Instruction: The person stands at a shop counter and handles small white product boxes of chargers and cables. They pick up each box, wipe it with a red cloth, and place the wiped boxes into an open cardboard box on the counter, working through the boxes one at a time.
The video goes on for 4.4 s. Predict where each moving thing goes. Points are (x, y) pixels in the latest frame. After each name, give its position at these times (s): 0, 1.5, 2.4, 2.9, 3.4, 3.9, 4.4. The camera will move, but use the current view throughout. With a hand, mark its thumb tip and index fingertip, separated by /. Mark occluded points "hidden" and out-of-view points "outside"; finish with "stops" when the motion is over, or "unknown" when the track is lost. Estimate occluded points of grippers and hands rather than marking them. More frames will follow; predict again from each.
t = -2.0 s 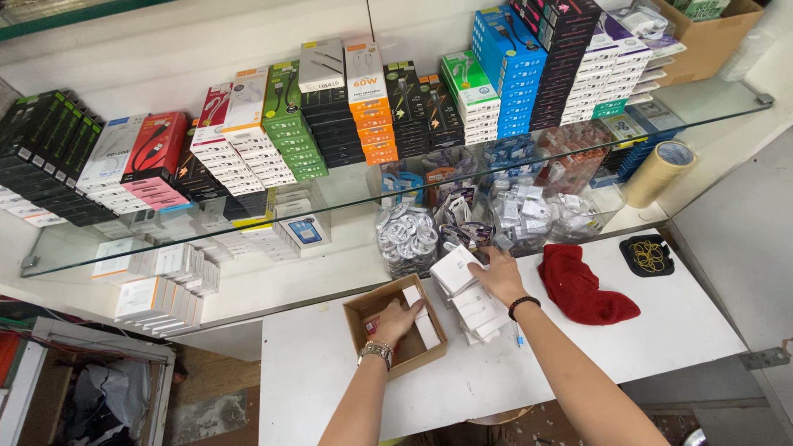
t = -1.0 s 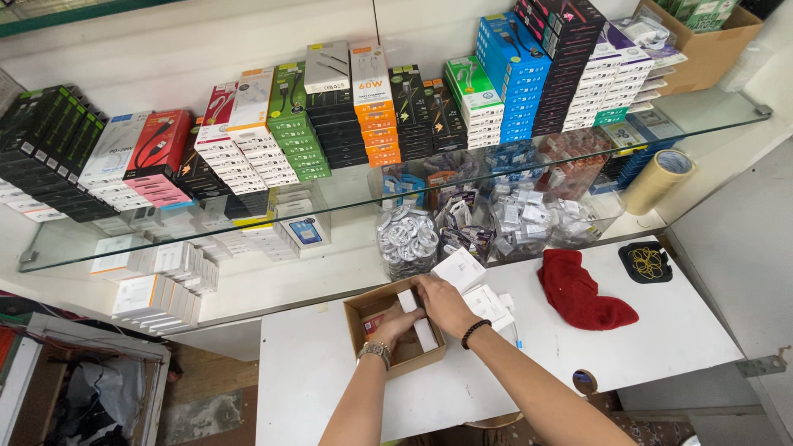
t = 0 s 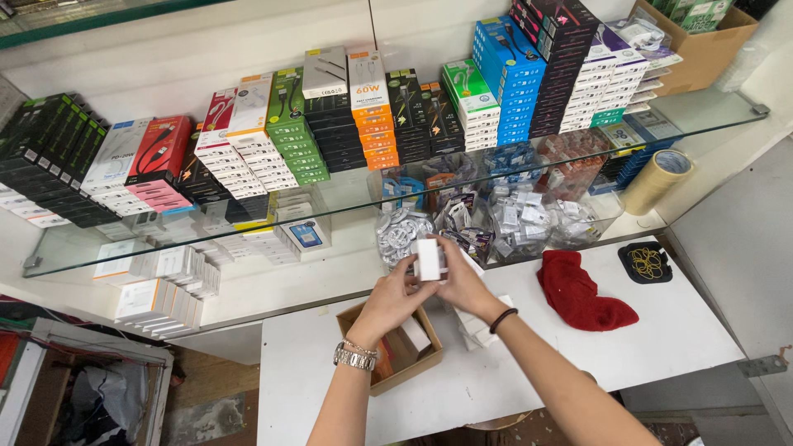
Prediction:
red cloth: (579, 295) (579, 295) (565, 298) (562, 249) (567, 244) (551, 268) (569, 281)
small white charger box: (428, 259) hidden (449, 263) stops
small white charger box: (415, 333) (438, 263) (505, 264) (537, 273) (546, 267) (520, 246) (499, 256)
left hand: (432, 288)/(413, 261) (425, 269)/(420, 249) (470, 241)/(505, 245) (517, 246)/(535, 249) (544, 284)/(530, 252) (507, 236)/(496, 225) (487, 246)/(476, 234)
right hand: (420, 286)/(428, 232) (462, 241)/(452, 226) (556, 319)/(560, 294) (555, 250)/(568, 233) (551, 239)/(554, 225) (560, 248)/(540, 241) (564, 269)/(572, 261)

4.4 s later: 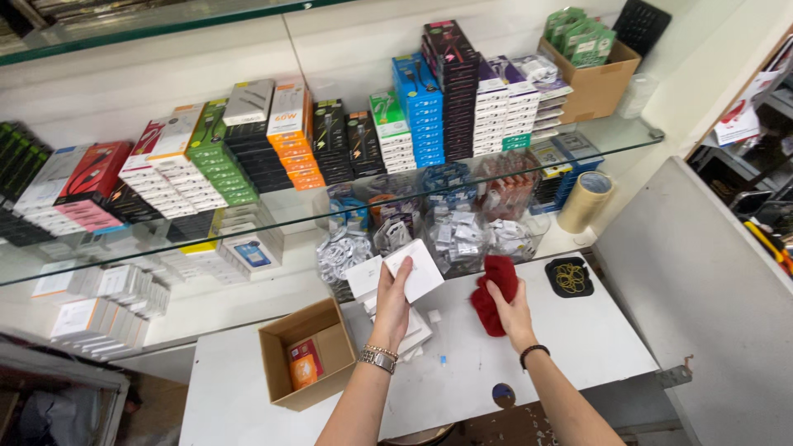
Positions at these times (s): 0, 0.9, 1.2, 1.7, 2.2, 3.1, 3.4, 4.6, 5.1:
red cloth: (494, 295) (491, 320) (491, 320) (491, 320) (491, 320) (492, 321) (429, 269) (400, 262) (453, 289)
small open cardboard box: (309, 354) (327, 347) (334, 348) (337, 348) (306, 356) stops
small white charger box: (364, 278) (364, 278) (364, 278) (364, 278) (367, 274) (373, 271) (374, 275) (378, 293) (373, 277)
small white charger box: (414, 270) (319, 343) (314, 348) (316, 344) (303, 350) stops
left hand: (408, 262)/(404, 251) (304, 348)/(286, 324) (304, 353)/(293, 324) (310, 355)/(299, 327) (354, 304)/(331, 267) (365, 273)/(364, 268) (395, 273)/(404, 264) (378, 281)/(389, 270) (383, 279)/(380, 257)
right hand: (490, 284)/(502, 276) (330, 340)/(341, 304) (320, 347)/(326, 341) (319, 346)/(330, 341) (374, 275)/(372, 272) (491, 321)/(504, 299) (437, 286)/(449, 257) (421, 276)/(417, 253) (448, 270)/(441, 259)

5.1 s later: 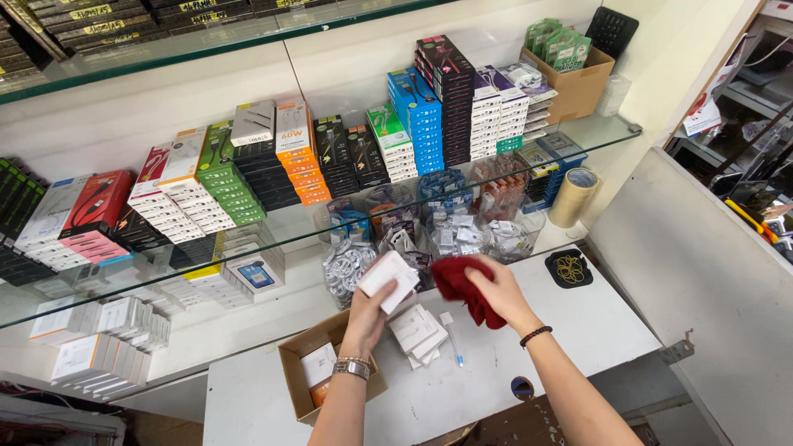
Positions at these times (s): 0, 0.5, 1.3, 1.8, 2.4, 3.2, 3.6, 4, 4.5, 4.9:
red cloth: (465, 286) (465, 268) (462, 279) (491, 324) (493, 318) (493, 318) (493, 318) (493, 318) (489, 327) (454, 282)
small white charger box: (383, 296) (383, 296) (383, 296) (383, 296) (383, 296) (383, 296) (382, 294) (382, 294) (395, 276) (417, 282)
small white charger box: (389, 281) (412, 282) (433, 276) (396, 272) (324, 333) (322, 356) (319, 358) stops
left hand: (394, 285)/(388, 263) (409, 276)/(406, 261) (436, 284)/(423, 267) (384, 275)/(388, 268) (305, 326)/(273, 318) (317, 376)/(295, 352) (336, 330)/(297, 301) (378, 301)/(355, 287) (367, 275)/(398, 268) (392, 282)/(413, 270)
right hand: (457, 269)/(448, 260) (472, 243)/(467, 240) (459, 255)/(452, 250) (469, 290)/(481, 280) (330, 324)/(338, 303) (335, 362)/(337, 344) (396, 292)/(394, 264) (411, 304)/(382, 275) (475, 343)/(484, 302) (463, 297)/(466, 256)

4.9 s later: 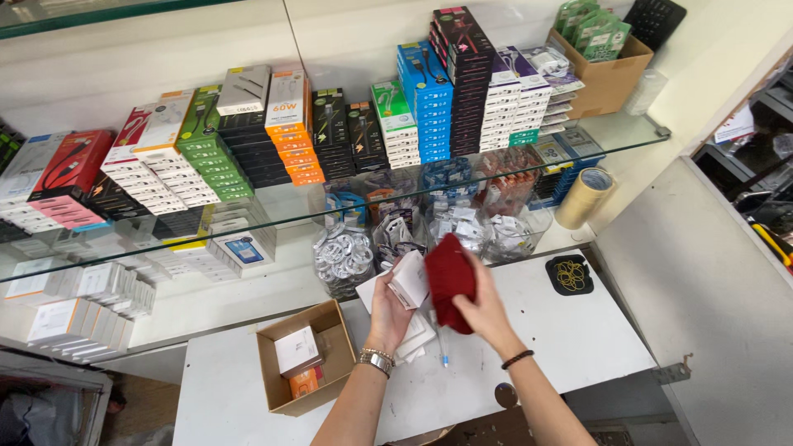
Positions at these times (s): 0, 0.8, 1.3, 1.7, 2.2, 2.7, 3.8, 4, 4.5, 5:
red cloth: (450, 281) (450, 257) (455, 272) (482, 308) (484, 326) stops
small open cardboard box: (307, 358) (307, 358) (307, 358) (307, 358) (307, 358) (326, 348) (329, 348) (328, 348) (309, 358) (309, 358)
small white charger box: (410, 280) (409, 284) (417, 277) (400, 285) (334, 325) (316, 368) (318, 378) (316, 377) (305, 381) (305, 381)
left hand: (385, 273)/(408, 262) (420, 291)/(411, 263) (413, 274)/(419, 267) (398, 290)/(398, 274) (335, 321)/(324, 291) (298, 361)/(286, 339) (304, 362)/(291, 335) (301, 362)/(287, 334) (389, 306)/(362, 264) (391, 307)/(371, 270)
right hand: (457, 297)/(465, 254) (441, 246)/(456, 237) (445, 259)/(466, 243) (474, 289)/(499, 276) (342, 306)/(346, 292) (327, 346)/(329, 342) (347, 368)/(347, 361) (339, 364)/(342, 365) (433, 270)/(437, 265) (479, 344)/(487, 311)

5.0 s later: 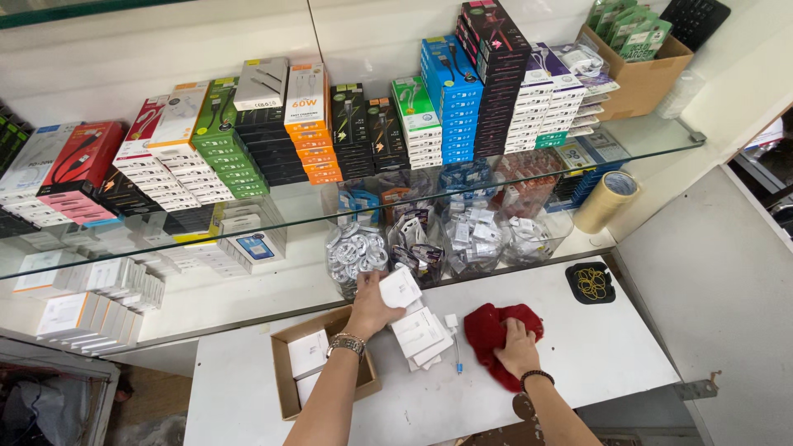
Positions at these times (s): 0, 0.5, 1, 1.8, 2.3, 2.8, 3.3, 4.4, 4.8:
red cloth: (499, 338) (443, 278) (421, 294) (440, 290) (488, 291) (497, 345) stops
small white charger box: (399, 287) hidden hidden (415, 294) (422, 299) (360, 312) (314, 340) (306, 350) (306, 350)
left hand: (405, 310)/(385, 271) (458, 304)/(447, 267) (433, 303)/(430, 281) (400, 277)/(421, 270) (406, 286)/(420, 282) (356, 297)/(360, 286) (308, 350)/(295, 335) (414, 322)/(396, 296) (395, 298)/(361, 297)
right hand: (492, 349)/(501, 316) (432, 284)/(452, 252) (420, 280)/(437, 253) (437, 279)/(461, 257) (484, 282)/(507, 273) (395, 294)/(400, 264) (333, 338)/(350, 309) (466, 294)/(459, 291) (423, 331)/(436, 298)

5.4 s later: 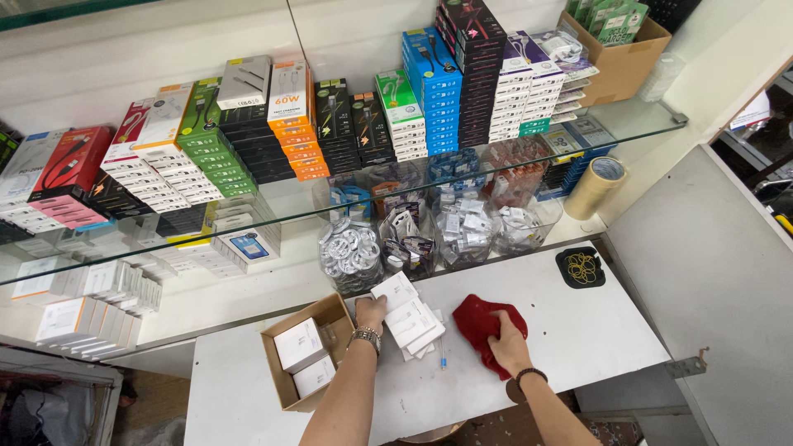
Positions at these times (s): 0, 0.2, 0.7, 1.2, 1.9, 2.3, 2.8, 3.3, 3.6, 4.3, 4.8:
red cloth: (487, 330) (491, 298) (400, 267) (401, 277) (389, 293) (395, 284) (466, 270) (478, 331) stops
small white charger box: (394, 291) (396, 291) hidden hidden hidden hidden (397, 290) (326, 316) (315, 321) (298, 337) (298, 337)
left hand: (388, 293)/(382, 300) (389, 291)/(372, 294) (381, 257)/(400, 246) (403, 286)/(395, 254) (366, 269)/(382, 258) (394, 276)/(387, 256) (402, 292)/(386, 268) (328, 310)/(323, 294) (293, 310)/(261, 295) (323, 299)/(289, 274) (395, 281)/(370, 273)
right hand: (490, 338)/(490, 313) (498, 302)/(501, 271) (397, 277)/(417, 245) (410, 256)/(423, 228) (401, 264)/(424, 239) (400, 259)/(414, 232) (460, 250)/(484, 234) (343, 306)/(341, 275) (315, 313)/(329, 294) (365, 273)/(361, 269) (428, 272)/(425, 281)

